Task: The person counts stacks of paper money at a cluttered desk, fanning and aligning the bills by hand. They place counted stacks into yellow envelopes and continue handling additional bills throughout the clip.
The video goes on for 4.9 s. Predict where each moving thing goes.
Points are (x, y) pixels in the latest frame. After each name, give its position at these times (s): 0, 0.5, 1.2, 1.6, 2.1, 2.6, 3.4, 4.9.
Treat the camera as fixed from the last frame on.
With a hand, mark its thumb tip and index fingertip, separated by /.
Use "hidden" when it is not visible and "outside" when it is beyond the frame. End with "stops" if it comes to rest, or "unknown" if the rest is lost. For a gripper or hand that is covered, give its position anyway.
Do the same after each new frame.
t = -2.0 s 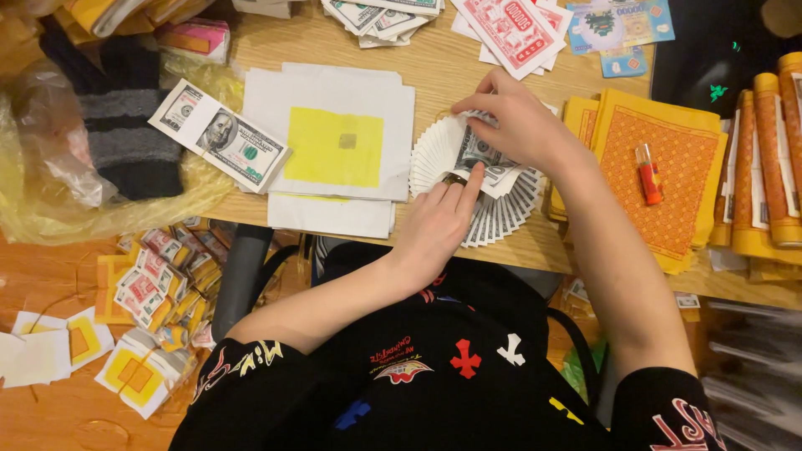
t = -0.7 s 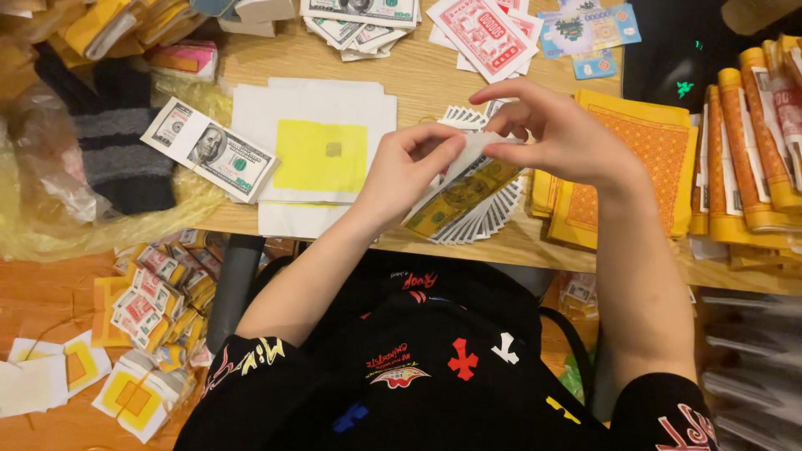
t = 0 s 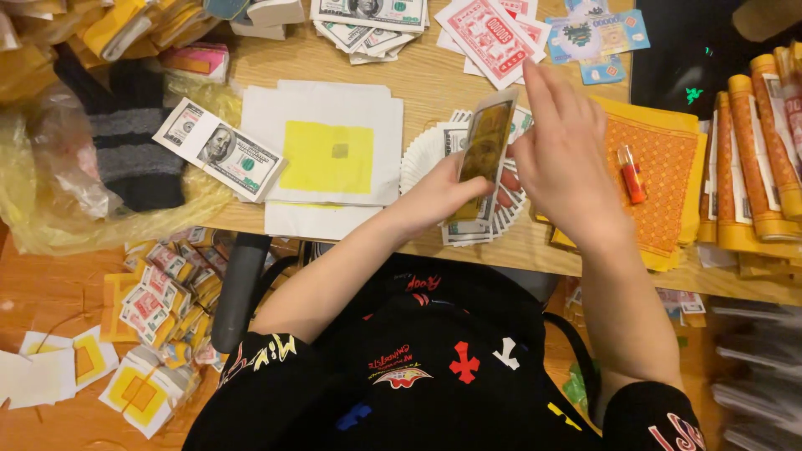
stack of bills with gold note: (482, 160) (379, 29) stops
stack of hundred-dollar bills: hidden (467, 182) (467, 182) (467, 182) (467, 182) (464, 181) (462, 180) (463, 203)
left hand: (492, 186)/(512, 187) outside (470, 216)/(468, 215) (472, 213)/(462, 218) (462, 212)/(459, 219) (470, 215)/(467, 216) (467, 213)/(466, 215) (484, 206)/(505, 187)
right hand: (522, 140)/(507, 85) (550, 120)/(559, 62) (479, 144)/(459, 122) (471, 136)/(428, 129) (441, 135)/(430, 132) (446, 132)/(443, 136) (434, 152)/(433, 145) (486, 156)/(483, 144)

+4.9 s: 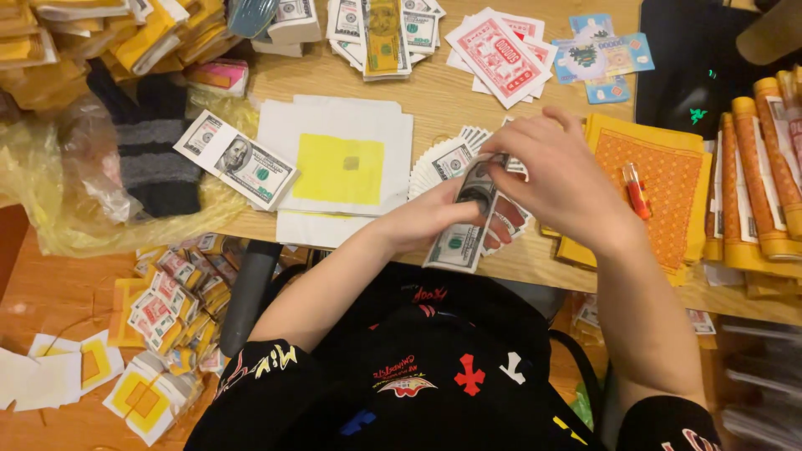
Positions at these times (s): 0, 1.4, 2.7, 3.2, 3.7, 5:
stack of hundred-dollar bills: (467, 213) (389, 27) stops
stack of hundred-dollar bills: (451, 165) (470, 186) (513, 150) (505, 147) (507, 163) (520, 179)
left hand: (487, 217)/(509, 199) (474, 149)/(450, 136) (497, 165)/(483, 145) (479, 164)/(471, 148) (482, 179)/(476, 161) (518, 175)/(515, 137)
right hand: (490, 169)/(487, 157) (469, 221)/(466, 207) (515, 160)/(526, 166) (569, 134)/(616, 80) (564, 120)/(586, 92) (555, 186)/(561, 130)

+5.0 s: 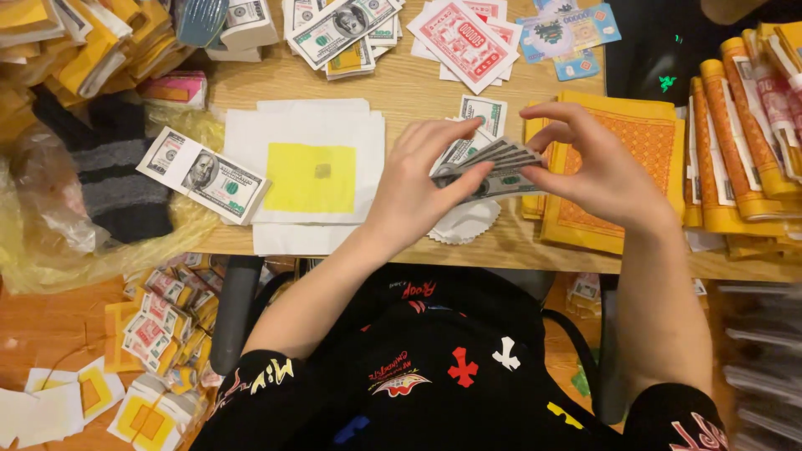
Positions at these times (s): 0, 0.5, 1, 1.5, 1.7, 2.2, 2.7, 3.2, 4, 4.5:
stack of hundred-dollar bills: (489, 169) (498, 183) (462, 173) (451, 185) (448, 182) (364, 31) (337, 25) stops
stack of hundred-dollar bills: hidden hidden hidden (412, 171) (412, 171) (412, 171) (412, 171) (439, 172) (434, 172) (456, 183)
left hand: (486, 165)/(479, 127) (505, 160)/(505, 163) (482, 217)/(512, 192) (482, 222)/(496, 231) (456, 201)/(468, 178) (341, 138)/(346, 117) (449, 221)/(445, 221) (450, 221)/(450, 216) (448, 221)/(450, 215) (459, 137)/(454, 129)
right hand: (525, 172)/(525, 115) (518, 170)/(517, 102) (544, 125)/(543, 78) (501, 157)/(468, 120) (501, 146)/(497, 138) (428, 78)/(430, 80) (467, 80)/(447, 88) (484, 111)/(449, 117) (451, 123)/(446, 114) (481, 140)/(461, 96)

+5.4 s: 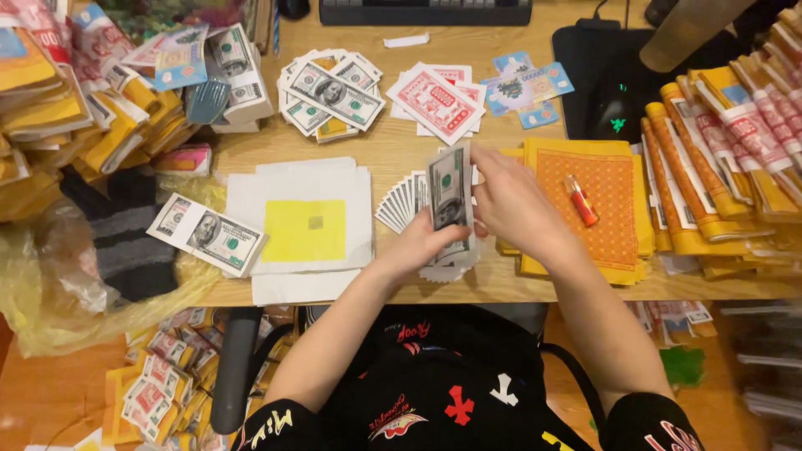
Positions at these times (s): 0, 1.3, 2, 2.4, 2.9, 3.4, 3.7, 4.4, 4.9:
stack of hundred-dollar bills: (451, 200) (298, 82) (252, 116) stops
stack of hundred-dollar bills: hidden (427, 217) (427, 217) (426, 215) (428, 211) (430, 215) (429, 213) (416, 180) (419, 203)
left hand: (478, 228)/(476, 213) (340, 107)/(313, 81) (442, 247)/(441, 250) (441, 247)/(440, 251) (443, 246)/(442, 251) (444, 247)/(444, 248) (442, 247)/(445, 248) (431, 198)/(444, 164) (421, 201)/(429, 180)
right hand: (485, 188)/(460, 150) (499, 161)/(490, 145) (423, 176)/(393, 182) (406, 187)/(407, 183) (395, 193)/(378, 188) (392, 195)/(394, 191) (406, 193)/(400, 169) (470, 138)/(443, 127) (432, 159)/(422, 153)

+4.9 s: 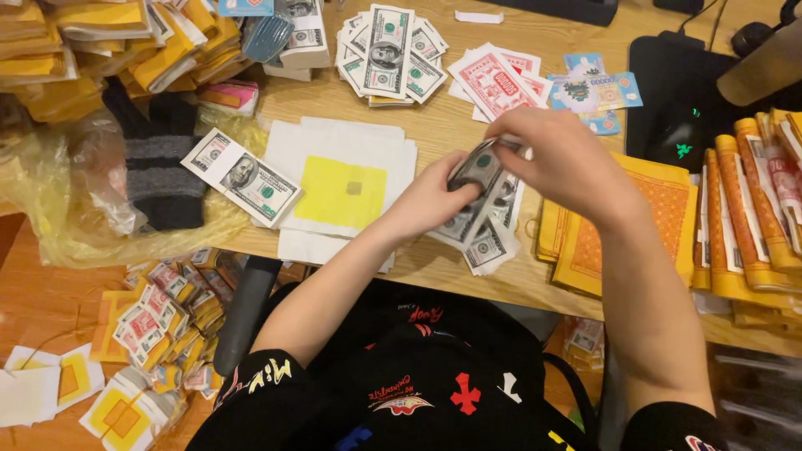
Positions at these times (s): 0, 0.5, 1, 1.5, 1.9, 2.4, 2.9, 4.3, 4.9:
stack of hundred-dollar bills: (471, 192) (417, 35) (384, 48) stops
stack of hundred-dollar bills: (486, 244) (486, 244) (462, 217) (477, 210) (449, 179) (380, 180) (448, 221) (371, 89) (394, 39)
single hundred-dollar bill: (506, 194) (506, 194) (506, 194) (506, 194) (506, 194) (499, 184) (482, 179) hidden hidden
left hand: (472, 190)/(484, 170) (439, 209)/(447, 196) (472, 250)/(472, 251) (461, 218)/(447, 204) (442, 176)/(434, 175) (366, 164)/(393, 138) (444, 186)/(476, 187) (383, 143)/(387, 129) (398, 179)/(409, 163)
right hand: (500, 149)/(490, 140) (471, 46)/(476, 44) (438, 166)/(435, 155) (474, 183)/(470, 173) (495, 156)/(492, 143) (484, 242)/(485, 215) (490, 244)/(486, 234) (413, 78)/(410, 78) (406, 36)/(411, 10)

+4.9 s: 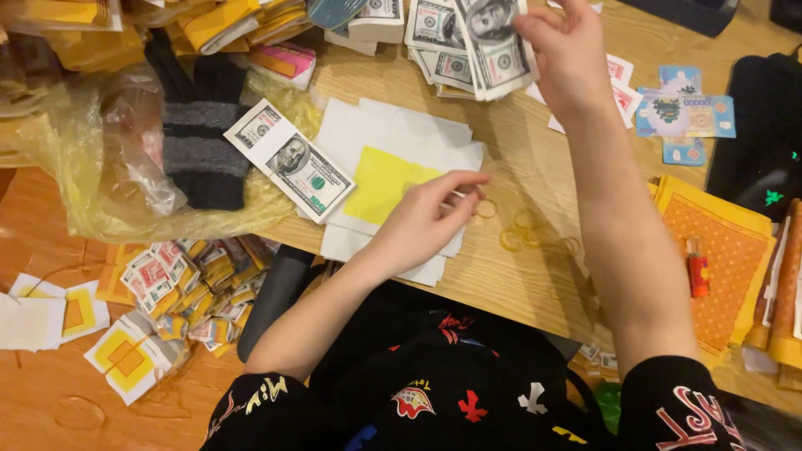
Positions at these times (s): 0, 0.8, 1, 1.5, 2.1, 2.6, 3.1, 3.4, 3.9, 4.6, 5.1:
stack of hundred-dollar bills: (494, 28) (490, 56) stops
white paper with yellow square: (391, 178) (405, 177) (426, 152) (482, 154) (467, 185) (512, 203) (538, 305) (585, 307) (694, 312) (650, 342) (624, 360)
red lighter: (697, 268) (701, 274) (702, 275) (548, 241) (560, 254) stops
orange patterned paper with yellow border: (704, 269) (704, 269) (704, 269) (704, 269) (683, 269) (788, 303) (648, 283) (642, 277) (794, 234) (628, 334) (627, 313)
left hand: (476, 197)/(488, 178) (403, 209)/(416, 189) (396, 194)/(426, 160) (439, 142)/(438, 125) (437, 159)/(422, 155) (480, 196)/(488, 170) (599, 235)/(588, 204) (597, 240)/(602, 216) (625, 354)/(626, 270) (499, 273)/(559, 294) (609, 299)/(617, 271)
right hand: (510, 26)/outside (595, 167)/(584, 155) (702, 222)/(707, 215) (540, 249)/(547, 223) (727, 263)/(761, 271) outside (705, 256)/(718, 237) (710, 253)/(724, 233) (726, 286)/(738, 254) (719, 340)/(681, 304) (729, 249)/(686, 201)

